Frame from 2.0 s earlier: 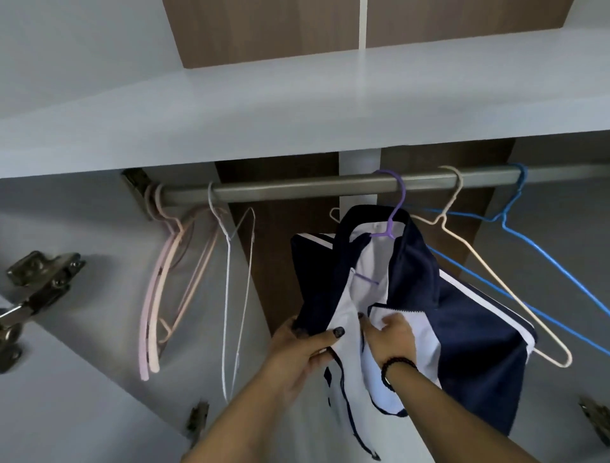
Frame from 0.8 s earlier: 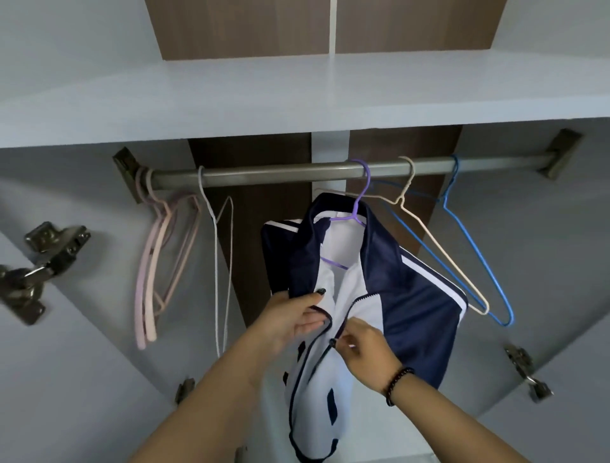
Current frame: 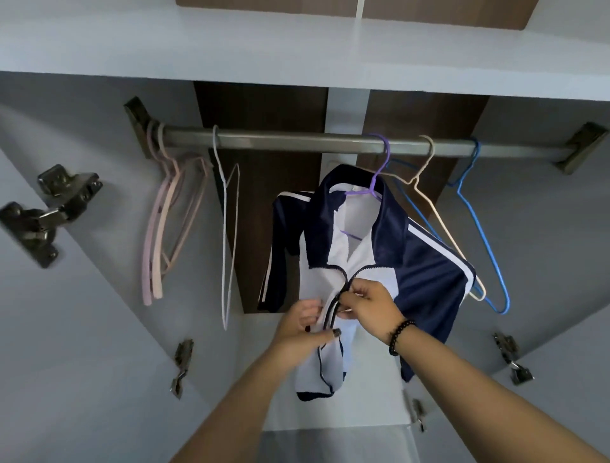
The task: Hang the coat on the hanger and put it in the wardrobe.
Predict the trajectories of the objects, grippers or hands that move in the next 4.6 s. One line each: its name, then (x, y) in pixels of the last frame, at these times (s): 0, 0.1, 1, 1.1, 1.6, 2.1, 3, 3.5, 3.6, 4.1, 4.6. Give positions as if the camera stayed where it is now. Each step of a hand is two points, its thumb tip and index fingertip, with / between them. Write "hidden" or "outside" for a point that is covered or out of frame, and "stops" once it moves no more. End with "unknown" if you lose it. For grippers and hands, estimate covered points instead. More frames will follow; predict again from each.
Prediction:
navy and white jacket: (357, 272) (355, 272) (372, 290) (372, 292) (374, 296) (383, 321) (398, 378) (400, 427) (400, 404) (426, 391) (428, 391)
left hand: (335, 334)/(324, 306) (345, 344)/(329, 325) (337, 294)/(344, 299) (340, 297)/(347, 302) (316, 422)/(328, 433) (329, 461)/(331, 435) (366, 450)/(371, 435) outside outside (400, 458)/outside outside
right hand: (343, 299)/(346, 302) (340, 296)/(342, 302) (338, 361)/(348, 368) (346, 355)/(351, 366) (340, 337)/(353, 346) (357, 360)/(353, 368) outside outside outside outside outside/(401, 458)

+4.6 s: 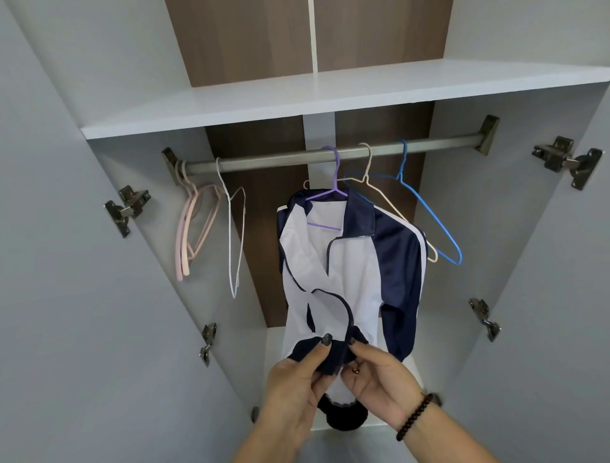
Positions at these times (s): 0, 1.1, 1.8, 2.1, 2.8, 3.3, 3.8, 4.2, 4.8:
navy and white jacket: (348, 291) (326, 293) (327, 301) (331, 302) (336, 302) (333, 296) stops
left hand: (330, 345)/(337, 349) (308, 336)/(317, 330) (315, 338)/(315, 323) (325, 345)/(320, 327) (327, 362)/(325, 342) (308, 370)/(312, 364) (302, 379)/(301, 376) (299, 386)/(295, 383) (272, 407)/(262, 391)
right hand: (343, 347)/(337, 339) (323, 366)/(323, 341) (325, 369)/(321, 347) (329, 375)/(325, 353) (333, 369)/(330, 357) (306, 388)/(298, 387) (323, 398)/(315, 402) (322, 394)/(316, 389) (316, 363)/(314, 350)

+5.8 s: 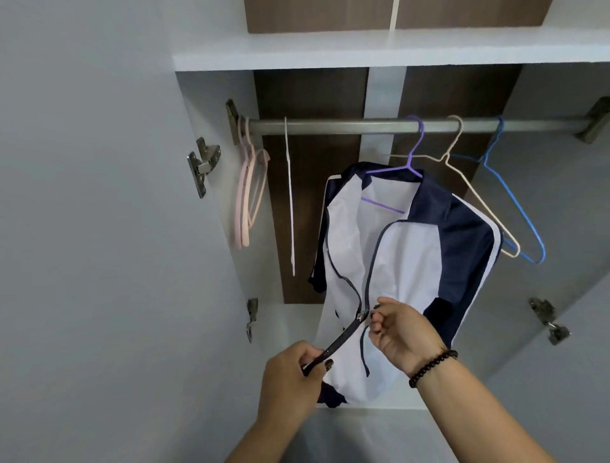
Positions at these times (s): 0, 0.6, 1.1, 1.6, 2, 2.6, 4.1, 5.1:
navy and white jacket: (396, 272) (396, 252) (404, 247) (399, 251) (396, 255) (394, 255) (379, 266) (376, 252)
left hand: (326, 361)/(324, 368) (348, 311)/(345, 306) (407, 259)/(407, 263) (381, 285)/(384, 290) (344, 311)/(346, 316) (374, 244)/(367, 253) (375, 228)/(381, 224) (396, 302)/(409, 299)
right hand: (375, 314)/(376, 300) (393, 247)/(402, 234) (416, 253)/(413, 240) (404, 254)/(419, 248) (390, 231)/(412, 222) (391, 214)/(398, 205) (401, 194)/(408, 210) (451, 308)/(446, 287)

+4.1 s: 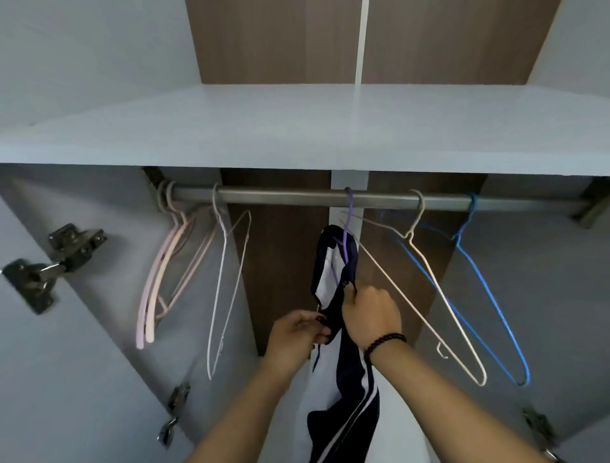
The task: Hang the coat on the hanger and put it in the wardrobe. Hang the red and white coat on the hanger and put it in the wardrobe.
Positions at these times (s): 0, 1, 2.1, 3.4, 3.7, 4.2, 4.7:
navy and white jacket: (341, 348) (340, 318) stops
left hand: (318, 323)/(325, 319) outside unknown
right hand: (352, 282)/(358, 305) outside/(387, 445) unknown

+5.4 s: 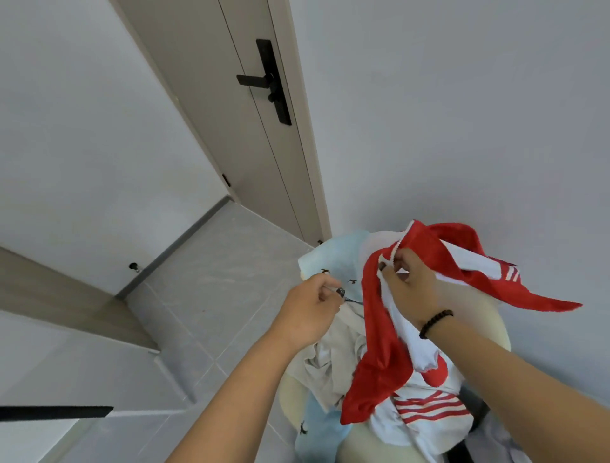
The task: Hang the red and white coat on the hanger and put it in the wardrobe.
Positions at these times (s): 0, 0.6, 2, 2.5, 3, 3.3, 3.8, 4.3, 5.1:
red and white jacket: (410, 315) (306, 394) outside outside outside outside outside outside outside
left hand: (335, 292)/(346, 285) (258, 324)/(260, 324) unknown
right hand: (382, 263)/(387, 266) (261, 369)/(261, 376) outside outside outside outside outside outside outside

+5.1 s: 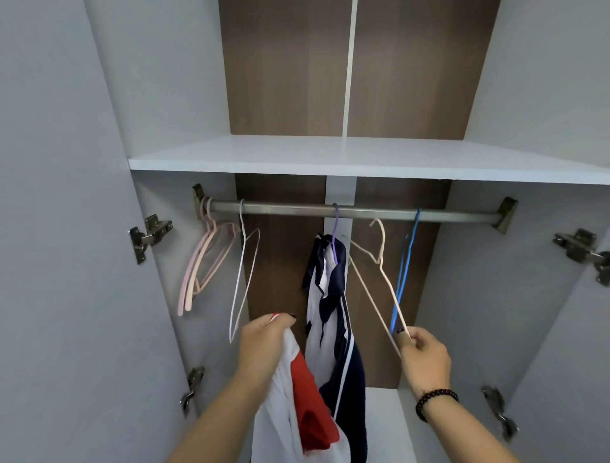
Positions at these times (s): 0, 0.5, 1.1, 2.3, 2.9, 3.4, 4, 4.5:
red and white jacket: (295, 406) outside outside outside outside outside outside outside
peach wire hanger: (378, 284) (465, 346) outside outside outside (351, 444) (313, 333) (197, 431)
left hand: (290, 316)/(292, 326) (323, 341)/(329, 345) outside outside outside outside (161, 448)/(160, 460) outside
right hand: (404, 333)/(396, 339) outside outside outside outside outside outside outside

